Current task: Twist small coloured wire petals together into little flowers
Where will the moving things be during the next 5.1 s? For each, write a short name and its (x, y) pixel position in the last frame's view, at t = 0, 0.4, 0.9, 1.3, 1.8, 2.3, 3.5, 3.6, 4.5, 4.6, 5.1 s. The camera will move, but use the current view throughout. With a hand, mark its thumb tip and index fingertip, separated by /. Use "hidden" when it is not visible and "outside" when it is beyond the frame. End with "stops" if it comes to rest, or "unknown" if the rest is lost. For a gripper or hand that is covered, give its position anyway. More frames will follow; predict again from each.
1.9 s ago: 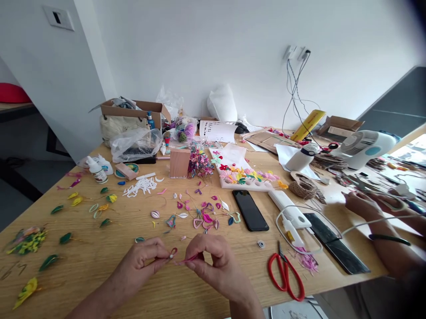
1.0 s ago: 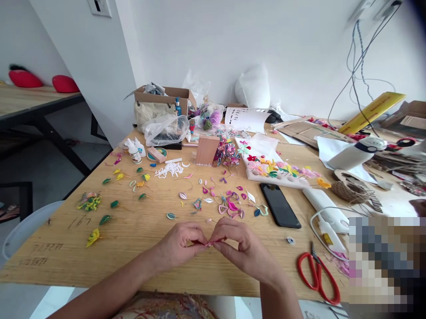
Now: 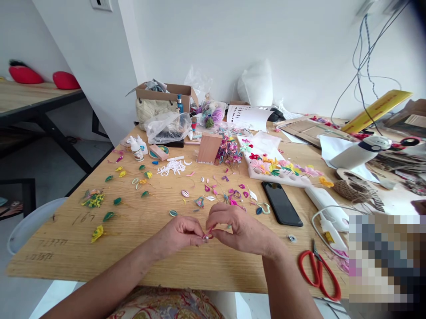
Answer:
pink wire flower with white bead: (206, 237) (198, 215) (210, 237) (194, 206) (196, 208) (210, 222) (199, 204) (202, 209) (207, 241) (209, 237) (204, 215)
left hand: (209, 245)/(205, 246) (199, 220)/(197, 227) (209, 236)/(209, 249) (192, 210)/(192, 219) (191, 210)/(195, 214) (206, 226)/(208, 230) (195, 207)/(199, 213) (198, 213)/(202, 220) (205, 238)/(207, 249) (206, 236)/(205, 243) (201, 219)/(204, 226)
right hand: (216, 230)/(208, 235) (206, 236)/(203, 239) (210, 222)/(210, 234) (202, 221)/(201, 231) (202, 227)/(201, 239) (208, 206)/(210, 216) (201, 222)/(201, 235) (206, 222)/(205, 232) (207, 219)/(211, 231) (208, 215)/(212, 226) (204, 223)/(208, 236)

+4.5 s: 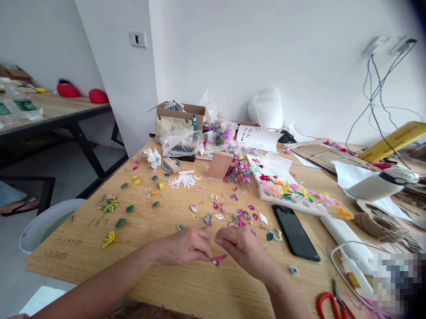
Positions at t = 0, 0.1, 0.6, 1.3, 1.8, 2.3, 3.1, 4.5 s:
pink wire flower with white bead: (216, 261) (219, 258) (213, 233) (214, 229) (214, 227) (220, 250) (210, 220) (216, 232)
left hand: (215, 258)/(216, 271) (217, 256)/(215, 264) (210, 237)/(213, 245) (211, 233)/(215, 238) (212, 232)/(212, 235) (217, 249)/(217, 257) (207, 225)/(211, 231) (217, 237)/(219, 243)
right hand: (218, 238)/(221, 252) (218, 234)/(222, 247) (213, 241)/(217, 257) (212, 243)/(215, 256) (216, 232)/(220, 245) (219, 235)/(224, 248) (210, 236)/(213, 251) (215, 234)/(216, 237)

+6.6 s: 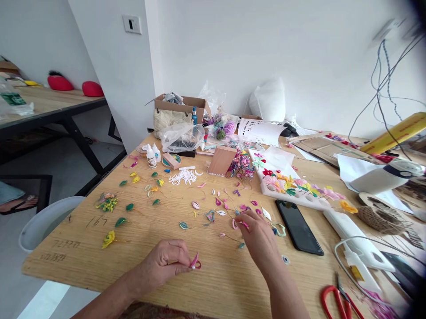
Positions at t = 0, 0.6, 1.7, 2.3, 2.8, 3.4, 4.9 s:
pink wire flower with white bead: (195, 264) (209, 238) (220, 232) (221, 232) (221, 229) (214, 218) (210, 213)
left hand: (192, 270)/(194, 277) (205, 242)/(208, 247) (219, 238)/(219, 241) (220, 237)/(220, 241) (219, 234)/(220, 237) (213, 225)/(212, 225) (210, 214)/(211, 216)
right hand: (238, 222)/(232, 225) (264, 243)/(258, 246) (267, 236)/(259, 234) (257, 220)/(250, 220) (228, 209)/(228, 210) (244, 197)/(242, 200) (212, 220)/(211, 223)

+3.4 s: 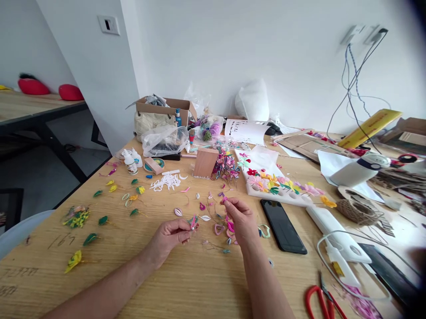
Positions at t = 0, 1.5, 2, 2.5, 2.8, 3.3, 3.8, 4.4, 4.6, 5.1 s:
pink wire flower with white bead: (194, 226) (190, 221) (189, 220) (189, 221) (190, 221) (191, 222) (191, 222) (186, 218) (190, 226) (187, 222)
left hand: (192, 234)/(191, 234) (189, 222)/(191, 224) (191, 222)/(192, 224) (190, 221)/(191, 225) (191, 222)/(195, 225) (191, 224)/(195, 229) (192, 225)/(195, 227) (185, 221)/(189, 224) (189, 230)/(198, 229) (185, 226)/(189, 229)
right hand: (225, 201)/(223, 204) (191, 229)/(191, 232) (193, 226)/(189, 229) (195, 223)/(188, 225) (194, 224)/(189, 226) (195, 222)/(190, 226) (195, 223)/(190, 228) (192, 230)/(192, 238) (192, 232)/(192, 242) (196, 240)/(199, 253)

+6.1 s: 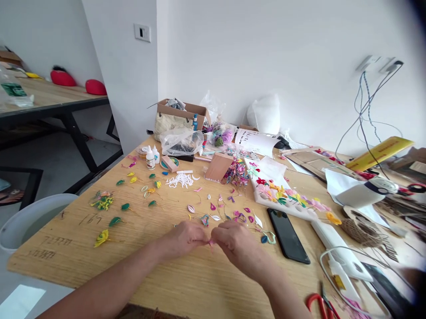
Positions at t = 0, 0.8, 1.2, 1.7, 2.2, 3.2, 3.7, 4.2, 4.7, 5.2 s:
pink wire flower with white bead: (211, 242) (219, 265) (204, 216) (205, 221) (210, 231) (211, 244) (212, 249) (208, 236) (208, 226) (211, 228)
yellow wire petal: hidden hidden hidden hidden hidden hidden hidden hidden (212, 251) (206, 238)
left hand: (209, 241)/(214, 250) (214, 264)/(218, 272) (201, 219)/(203, 222) (203, 223)/(206, 226) (207, 237)/(210, 240) (211, 250)/(210, 253) (212, 253)/(211, 257) (208, 239)/(207, 238) (207, 232)/(206, 231) (210, 232)/(213, 232)
right hand: (217, 235)/(218, 249) (215, 235)/(220, 247) (207, 234)/(212, 249) (209, 242)/(208, 255) (210, 255)/(207, 265) (257, 248)/(252, 246) (249, 242)/(247, 242) (262, 241)/(260, 246) (223, 244)/(221, 249) (220, 238)/(213, 244)

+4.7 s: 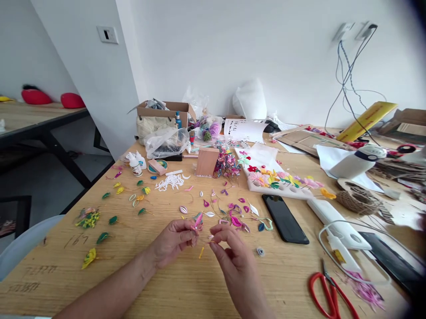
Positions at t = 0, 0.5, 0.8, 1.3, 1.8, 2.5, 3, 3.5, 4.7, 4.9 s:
pink wire flower with white bead: (196, 227) (200, 228) (201, 230) (201, 229) (202, 230) (201, 231) (193, 222) (203, 232) (205, 232) (199, 222)
yellow wire petal: (201, 253) (195, 240) hidden hidden hidden hidden hidden hidden hidden hidden
left hand: (195, 233)/(194, 232) (199, 233)/(203, 232) (199, 233)/(204, 232) (199, 233)/(204, 233) (199, 234)/(204, 233) (198, 236)/(201, 240) (192, 229)/(192, 229) (201, 236)/(207, 241) (201, 237)/(205, 240) (197, 229)/(200, 230)
right hand: (213, 243)/(211, 249) (209, 238)/(204, 244) (208, 235)/(202, 240) (208, 237)/(204, 241) (206, 238)/(205, 245) (209, 240)/(204, 244) (210, 234)/(206, 234) (206, 247)/(202, 258) (208, 227)/(212, 238) (203, 245)/(203, 258)

